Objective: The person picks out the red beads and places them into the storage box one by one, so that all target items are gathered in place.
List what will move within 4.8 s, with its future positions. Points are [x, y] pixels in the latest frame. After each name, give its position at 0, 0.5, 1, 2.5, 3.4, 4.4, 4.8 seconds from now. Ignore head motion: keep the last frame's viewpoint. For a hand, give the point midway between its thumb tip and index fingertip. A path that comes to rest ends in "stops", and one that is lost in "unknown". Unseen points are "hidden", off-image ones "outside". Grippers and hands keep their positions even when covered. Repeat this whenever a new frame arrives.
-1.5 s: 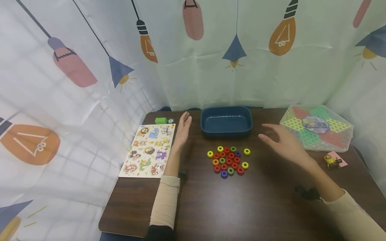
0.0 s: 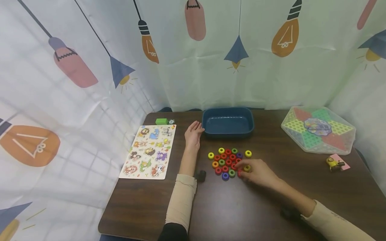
red ring bead: [240, 173] [240, 176] [235, 145] [210, 123] stops
red ring bead: [238, 161] [238, 161] [238, 161] [238, 161] [238, 161] [234, 155] [222, 129]
right hand: [233, 173] [233, 175] [229, 143] [205, 119] [232, 154] [229, 152] [215, 127]

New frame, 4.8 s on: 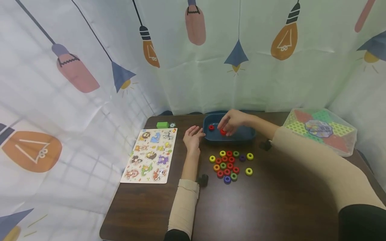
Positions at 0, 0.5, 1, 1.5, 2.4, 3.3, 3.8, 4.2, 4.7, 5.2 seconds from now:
red ring bead: [223, 132] [212, 129] [211, 133] stops
red ring bead: [236, 170] [236, 170] [236, 170] [236, 170] [239, 173] [222, 131] [216, 127] stops
right hand: [217, 130] [204, 126] [205, 130] [212, 132] [232, 175] [216, 129] [209, 125] [212, 125] [219, 139] [225, 161]

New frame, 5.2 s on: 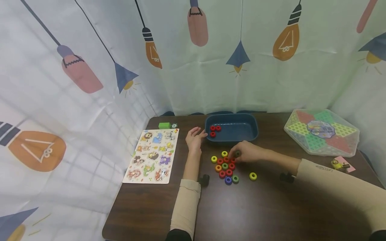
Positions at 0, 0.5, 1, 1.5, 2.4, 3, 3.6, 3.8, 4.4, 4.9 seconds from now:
red ring bead: [233, 160] [233, 161] [227, 144] [225, 126] [222, 128] stops
red ring bead: [231, 154] [231, 154] [231, 154] [231, 154] [231, 154] [231, 154] [230, 143] [230, 140] [230, 131] [228, 128]
right hand: [227, 161] [226, 161] [220, 143] [219, 124] [220, 136] [223, 155] [223, 161] [224, 159] [223, 127] [223, 125]

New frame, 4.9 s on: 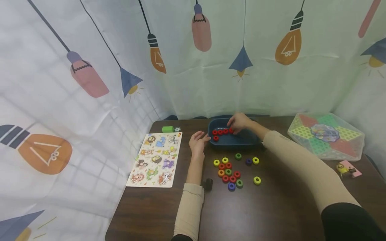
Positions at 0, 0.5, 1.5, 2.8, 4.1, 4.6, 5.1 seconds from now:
red ring bead: [237, 174] [237, 174] [237, 175] [236, 130] stops
red ring bead: [229, 165] [229, 165] [229, 165] [229, 165] [229, 165] [229, 167] [227, 155]
right hand: [226, 128] [227, 133] [233, 176] [230, 127] [221, 166] [222, 167] [219, 153]

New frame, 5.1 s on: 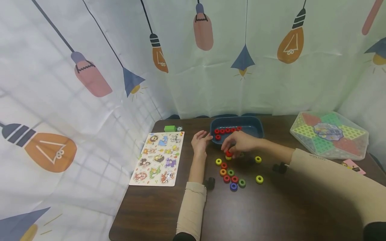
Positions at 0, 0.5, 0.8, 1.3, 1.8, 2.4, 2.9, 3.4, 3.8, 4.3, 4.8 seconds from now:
red ring bead: [229, 154] [224, 132] [223, 134] stops
red ring bead: [224, 165] [224, 165] [224, 165] [224, 165] [224, 165] [224, 166] [226, 162] [229, 135] stops
right hand: [221, 152] [217, 131] [218, 131] [219, 132] [219, 150] [218, 169] [219, 161] [222, 134] [225, 131] [223, 129] [223, 165]

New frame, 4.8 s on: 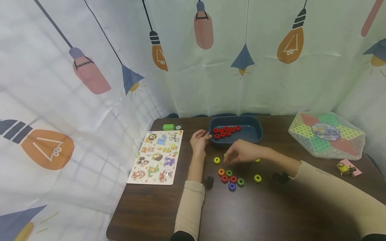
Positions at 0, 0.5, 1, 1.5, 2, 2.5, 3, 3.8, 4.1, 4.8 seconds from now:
red ring bead: [233, 179] [233, 181] [233, 181] [233, 163] [237, 133] [238, 130] [235, 132] stops
right hand: [222, 164] [224, 183] [225, 179] [226, 160] [231, 130] [233, 125] [230, 127] [214, 155] [215, 179] [216, 176]

